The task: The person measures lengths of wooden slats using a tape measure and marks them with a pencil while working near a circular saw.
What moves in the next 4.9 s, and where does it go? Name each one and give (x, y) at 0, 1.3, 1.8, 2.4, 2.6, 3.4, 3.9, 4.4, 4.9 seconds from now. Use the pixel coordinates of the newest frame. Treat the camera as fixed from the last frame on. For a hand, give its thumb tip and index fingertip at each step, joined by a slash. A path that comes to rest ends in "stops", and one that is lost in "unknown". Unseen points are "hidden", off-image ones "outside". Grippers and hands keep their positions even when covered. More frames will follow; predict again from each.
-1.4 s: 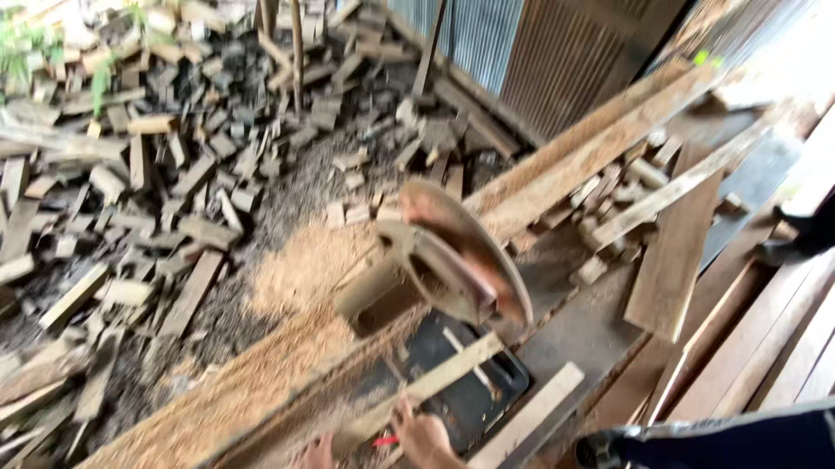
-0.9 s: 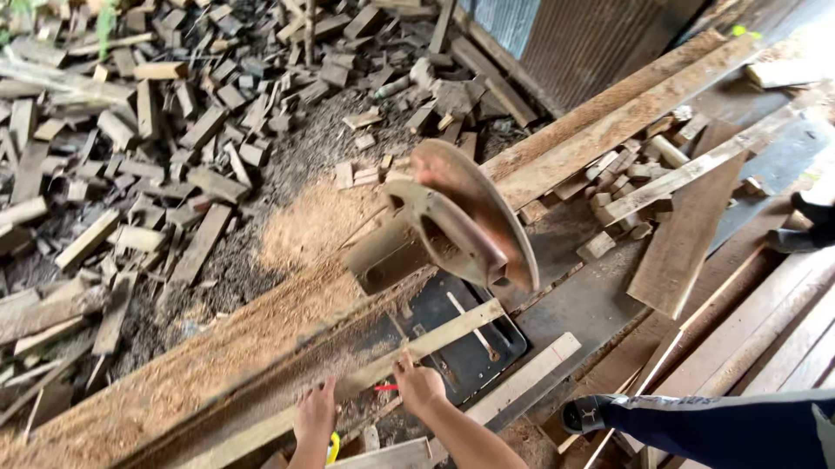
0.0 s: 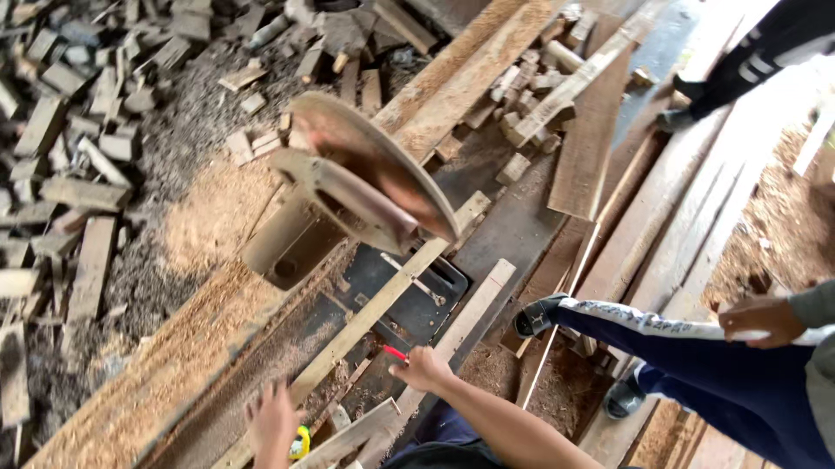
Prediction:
red pencil with white end: (395, 353) (555, 226) (573, 153) (567, 125) (496, 291) (540, 239) (693, 112) (490, 263) (349, 367)
long yellowish wooden slat: (352, 332) (554, 178) (567, 145) (548, 149) (561, 189) hidden hidden hidden hidden
pale wooden slat: (441, 352) (441, 352) (441, 352) (441, 352) (441, 352) outside (606, 338) (465, 344) outside
left hand: (308, 410)/(282, 373) (453, 345)/(448, 325) (548, 259)/(517, 218) (443, 397)/(402, 390) (419, 416)/(379, 413) (447, 394)/(411, 354) (518, 328)/(495, 296) (265, 422)/(246, 395) outside
right hand: (390, 367)/(413, 371) (557, 221)/(528, 235) (560, 146)/(562, 143) (542, 111)/(564, 74) (493, 295)/(470, 262) (546, 238)/(527, 219) (658, 161)/(657, 131) (643, 255)/(641, 226) (361, 349)/(344, 335)

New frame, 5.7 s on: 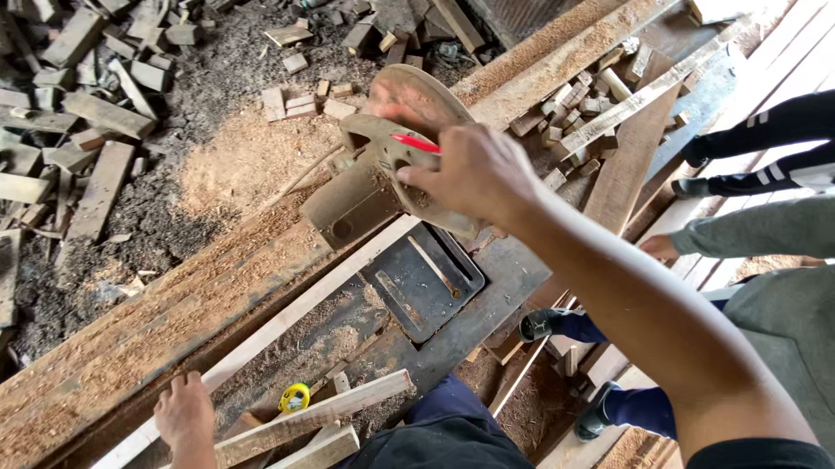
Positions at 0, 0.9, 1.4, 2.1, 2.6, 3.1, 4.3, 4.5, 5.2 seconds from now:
red pencil with white end: (417, 143) (428, 91) hidden hidden hidden hidden (462, 244) (469, 257) hidden
pale wooden slat: (261, 339) (263, 320) (262, 276) (275, 273) (271, 276) (267, 283) (251, 309) (251, 305) (272, 292)
circular chop saw with orange guard: (398, 156) (412, 136) (406, 144) (414, 165) (409, 165) (407, 183) (407, 210) (412, 216) (416, 168)
left hand: (204, 389)/(199, 370) (309, 311)/(303, 282) (324, 250)/(331, 226) (325, 241)/(344, 223) (328, 242)/(332, 231) (330, 242)/(321, 239) (326, 259)/(320, 244) (324, 261)/(321, 248) (318, 260)/(327, 250)
right hand: (407, 174)/(445, 177) (415, 134)/(425, 153) (416, 135)/(421, 151) (423, 163)/(435, 177) (422, 159)/(429, 177) (448, 195)/(456, 203) (462, 286)/(457, 263) (463, 288)/(460, 264) (428, 163)/(427, 168)

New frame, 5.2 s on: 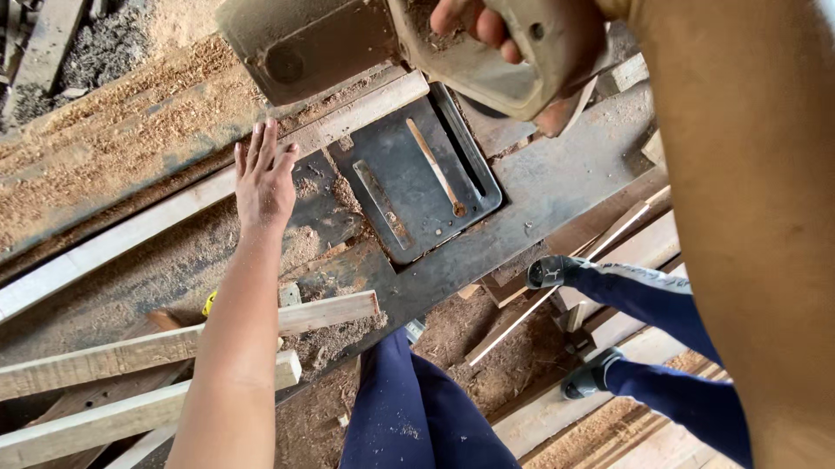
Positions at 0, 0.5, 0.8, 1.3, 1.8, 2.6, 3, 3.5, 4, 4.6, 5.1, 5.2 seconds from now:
red pencil with white end: hidden hidden hidden (397, 370) (367, 316) (342, 266) (402, 347) (533, 343) (520, 416) outside (358, 301) (345, 265)
yellow and green tape measure: (211, 304) (211, 304) (211, 304) (211, 304) (211, 304) (211, 304) (211, 304) (211, 304) (211, 304) (211, 304) (227, 309) (230, 310)
pale wooden slat: (215, 189) (207, 206) (191, 223) (172, 253) (190, 285) (269, 300) (350, 355) (454, 345) outside outside (223, 377) (244, 313)
circular chop saw with orange guard: (431, 39) (418, 38) (425, 5) outside stops
left hand: (281, 159)/(296, 148) (300, 200)/(258, 166) (285, 216)/(233, 187) (139, 281)/(38, 295) (113, 355)/(23, 342) (155, 453)/(82, 420) (294, 445)/(236, 425) (418, 390)/(371, 416) (321, 415)/(312, 393) outside (300, 337)/(275, 304) (291, 314)/(265, 293)
right hand: outside/(443, 11) outside outside (391, 363)/(411, 355) (371, 322)/(375, 314) (340, 236)/(329, 222) (410, 317)/(387, 299) (537, 335)/(525, 308) (513, 426)/(513, 372) (586, 446)/(686, 316) (366, 280)/(357, 262) (357, 255)/(350, 237)

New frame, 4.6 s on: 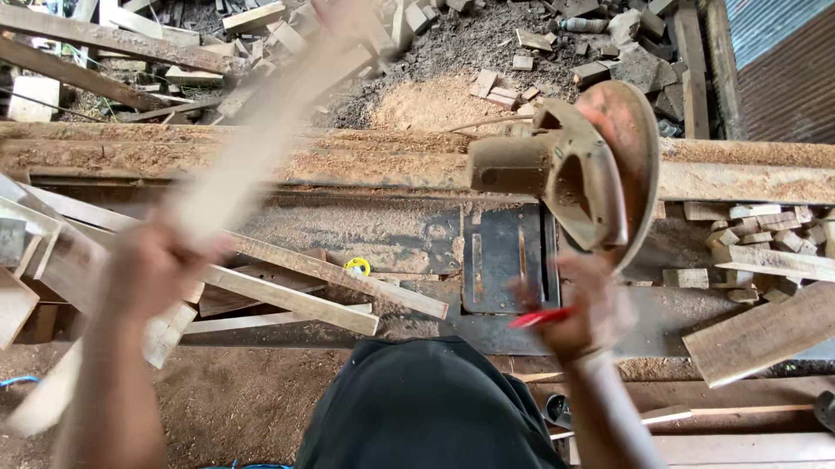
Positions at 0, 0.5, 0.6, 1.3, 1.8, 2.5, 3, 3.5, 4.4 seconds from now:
red pencil with white end: (540, 317) (412, 299) (416, 279) (413, 269) (364, 231) (375, 235) (342, 242) (365, 273) (502, 276)
yellow and green tape measure: (356, 268) (365, 267) (367, 267) (380, 266) (355, 237) (363, 240) (340, 234) (374, 261) (498, 273)
pale wooden slat: (209, 208) (316, 283) (348, 262) (380, 247) stops
left hand: (221, 253)/(195, 209) (379, 285)/(378, 262) (381, 273)/(377, 254) (384, 280)/(383, 251) (344, 245)/(348, 239) (353, 246)/(361, 240) (270, 205)/(268, 212) (220, 232)/(215, 235) (364, 250)/(399, 245)
right hand: (519, 275)/(558, 260) (426, 290)/(427, 278) (427, 277)/(430, 266) (399, 268)/(406, 270) (351, 242)/(350, 228) (352, 247)/(361, 243) (342, 244)/(341, 226) (386, 262)/(364, 251) (504, 288)/(507, 268)

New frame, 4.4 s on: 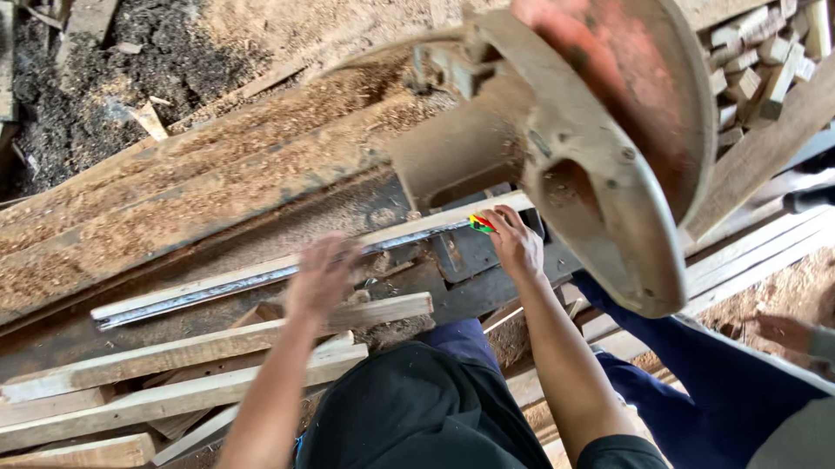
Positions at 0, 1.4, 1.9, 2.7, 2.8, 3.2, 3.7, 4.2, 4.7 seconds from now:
red pencil with white end: (484, 223) (442, 221) (434, 221) (423, 218) (421, 220) (424, 217) (424, 206) (456, 206) (441, 243)
yellow and green tape measure: (480, 224) (440, 218) (431, 218) (421, 217) (419, 217) (423, 218) (417, 213) stops
left hand: (316, 280)/(350, 245) (288, 283)/(320, 258) (338, 273)/(362, 242) (373, 261)/(386, 226) (374, 259)/(388, 224) (387, 267)/(400, 227) (421, 278)/(406, 224) stops
right hand: (491, 234)/(486, 211) (451, 228)/(442, 205) (441, 228)/(436, 207) (432, 228)/(423, 205) (430, 229)/(422, 205) (429, 228)/(424, 204) (427, 224)/(417, 202) (448, 219)/(450, 197) (425, 245)/(424, 243)

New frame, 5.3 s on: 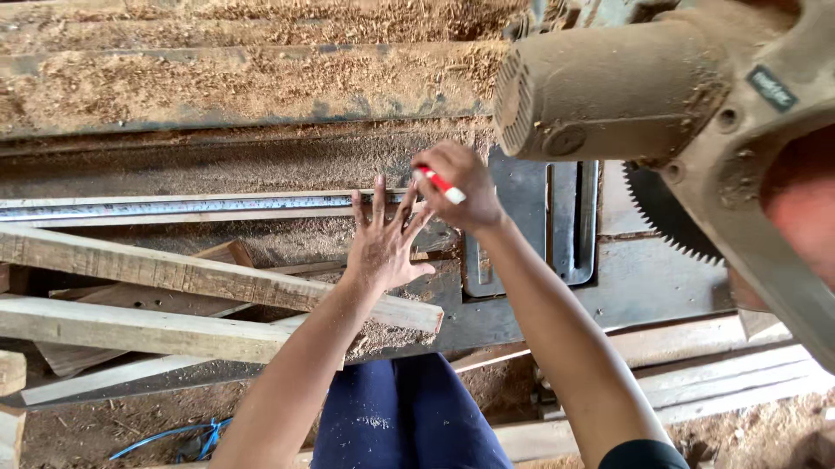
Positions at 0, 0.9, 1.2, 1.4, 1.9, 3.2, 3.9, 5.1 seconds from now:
red pencil with white end: (441, 184) (470, 222) (467, 230) (465, 236) (482, 194) (463, 181) (462, 182) (484, 357)
left hand: (434, 273)/(432, 204) (428, 253)/(423, 195) (426, 236)/(419, 194) (424, 223)/(420, 196) (419, 188)/(417, 190) (418, 191)/(416, 187) (418, 191)/(416, 188) (361, 296)/(351, 256)
right hand: (421, 172)/(420, 167) (457, 200)/(452, 198) (452, 206)/(448, 204) (452, 220)/(445, 215) (452, 183)/(452, 175) (438, 193)/(443, 190) (439, 191)/(442, 190) (474, 299)/(480, 282)

